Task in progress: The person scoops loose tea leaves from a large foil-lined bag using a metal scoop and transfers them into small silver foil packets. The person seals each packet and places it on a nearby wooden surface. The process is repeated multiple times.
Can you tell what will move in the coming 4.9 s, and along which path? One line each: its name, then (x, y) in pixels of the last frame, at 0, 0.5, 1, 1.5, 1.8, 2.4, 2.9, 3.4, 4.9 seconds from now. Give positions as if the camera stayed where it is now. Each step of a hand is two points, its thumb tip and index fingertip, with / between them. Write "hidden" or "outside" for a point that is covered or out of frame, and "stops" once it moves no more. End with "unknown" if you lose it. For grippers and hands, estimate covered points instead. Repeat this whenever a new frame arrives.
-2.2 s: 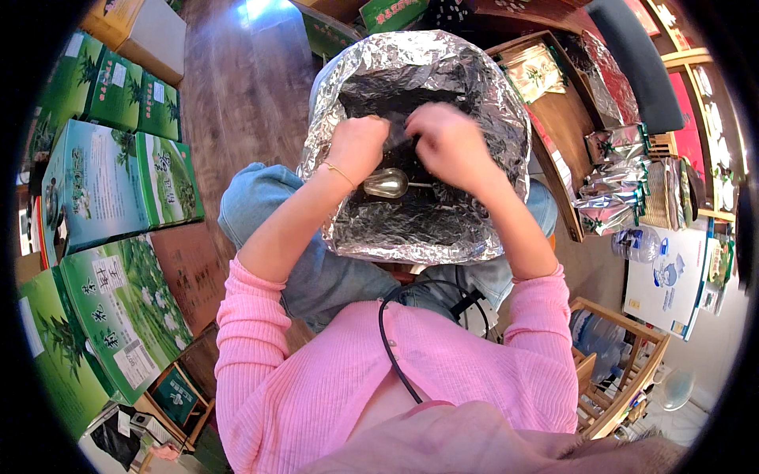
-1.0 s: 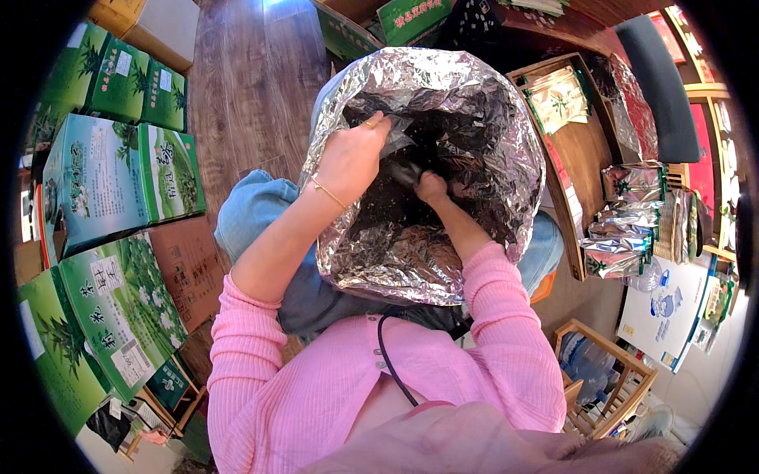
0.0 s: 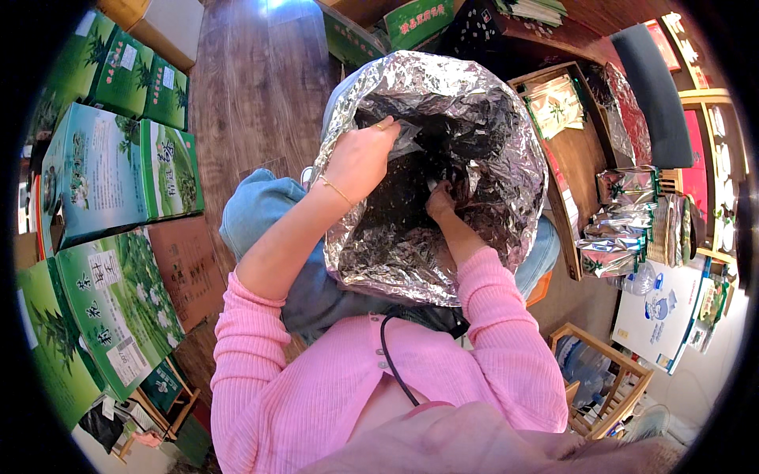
metal scoop: (434, 186) (437, 187) (396, 203) (404, 185) (406, 176) (388, 205) (382, 203) (379, 209) (421, 184)
left hand: (381, 146)/(400, 126) (380, 147)/(399, 127) (382, 145)/(400, 125) (382, 146)/(400, 127) (382, 147)/(400, 127) (385, 145)/(403, 128) (385, 145)/(403, 127) (382, 145)/(399, 125) (371, 127)/(389, 109)
right hand: (434, 202)/(452, 181) (429, 199)/(446, 178) (409, 212)/(416, 192) (416, 196)/(409, 173) (415, 193)/(409, 167) (398, 212)/(389, 191) (392, 208)/(382, 188) (389, 208)/(384, 196) (451, 203)/(445, 189)

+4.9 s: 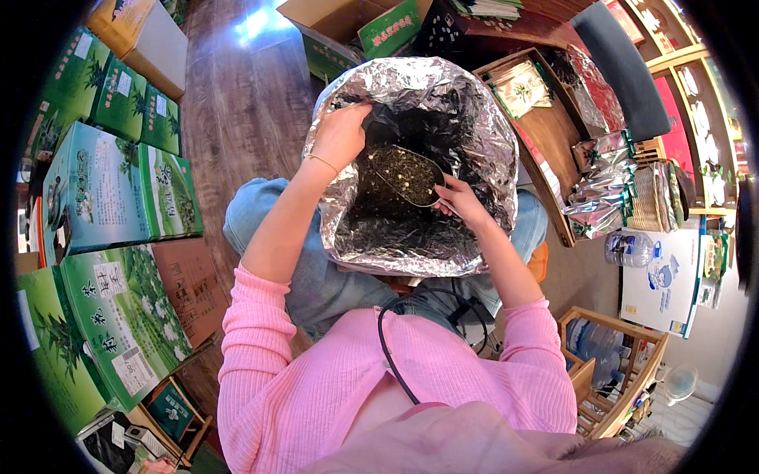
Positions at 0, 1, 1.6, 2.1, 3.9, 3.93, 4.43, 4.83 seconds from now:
metal scoop: (406, 175) (442, 156) (447, 160) (453, 158) (369, 206) (369, 207) (368, 213) (369, 214)
small silver foil packet: (375, 126) (396, 144) (409, 154) (413, 160) (388, 133) stops
left hand: (354, 124)/(369, 107) (393, 145)/(402, 121) (403, 158)/(411, 133) (408, 161)/(414, 136) (377, 133)/(392, 107) stops
right hand: (436, 188)/(428, 178) (478, 167)/(472, 165) (478, 161)/(491, 170) (478, 155)/(496, 158) (381, 208)/(382, 203) stops

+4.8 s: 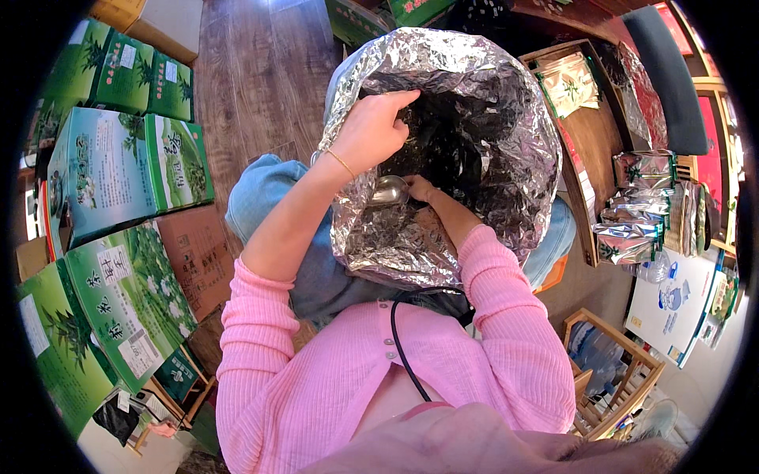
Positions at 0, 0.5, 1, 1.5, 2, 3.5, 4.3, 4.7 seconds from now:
metal scoop: (388, 191) (403, 175) (467, 180) (506, 147) (452, 175) (408, 197) stops
small silver foil packet: (413, 121) (410, 117) (411, 123) (433, 124) (409, 118) (492, 115) (454, 97) (461, 121)
left hand: (400, 121)/(419, 91) (395, 115)/(412, 85) (396, 126)/(418, 96) (411, 136)/(434, 111) (397, 118)/(416, 90) (469, 176)/(451, 83) (450, 161)/(453, 122) (445, 164)/(432, 80)
right hand: (400, 187)/(398, 182) (423, 172)/(421, 173) (511, 189)/(506, 199) (540, 144)/(556, 149) (472, 175)/(471, 173) (509, 105)/(531, 130) (469, 171)/(489, 79) (448, 155)/(458, 117)

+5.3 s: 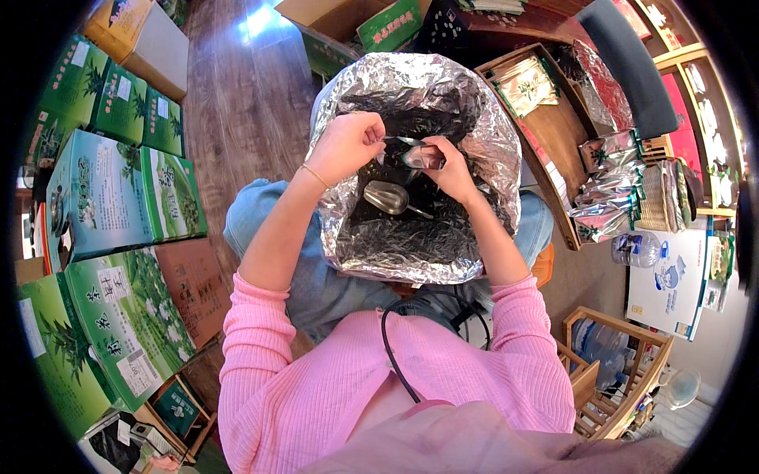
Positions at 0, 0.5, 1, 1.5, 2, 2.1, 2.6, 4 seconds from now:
small silver foil packet: (413, 153) (415, 155) (417, 157) (421, 156) (399, 154) (400, 155) (404, 160) (384, 120)
left hand: (381, 145)/(377, 137) (385, 143)/(377, 138) (379, 147)/(378, 143) (390, 145)/(381, 139) (388, 148)/(384, 140) (390, 150)/(386, 143) (399, 154)/(399, 141) (365, 121)/(375, 103)
right hand: (421, 169)/(422, 144) (426, 168)/(427, 142) (434, 164)/(434, 142) (431, 166)/(434, 144) (404, 164)/(414, 149) (406, 159)/(414, 152) (418, 154)/(419, 150) (386, 208)/(398, 211)

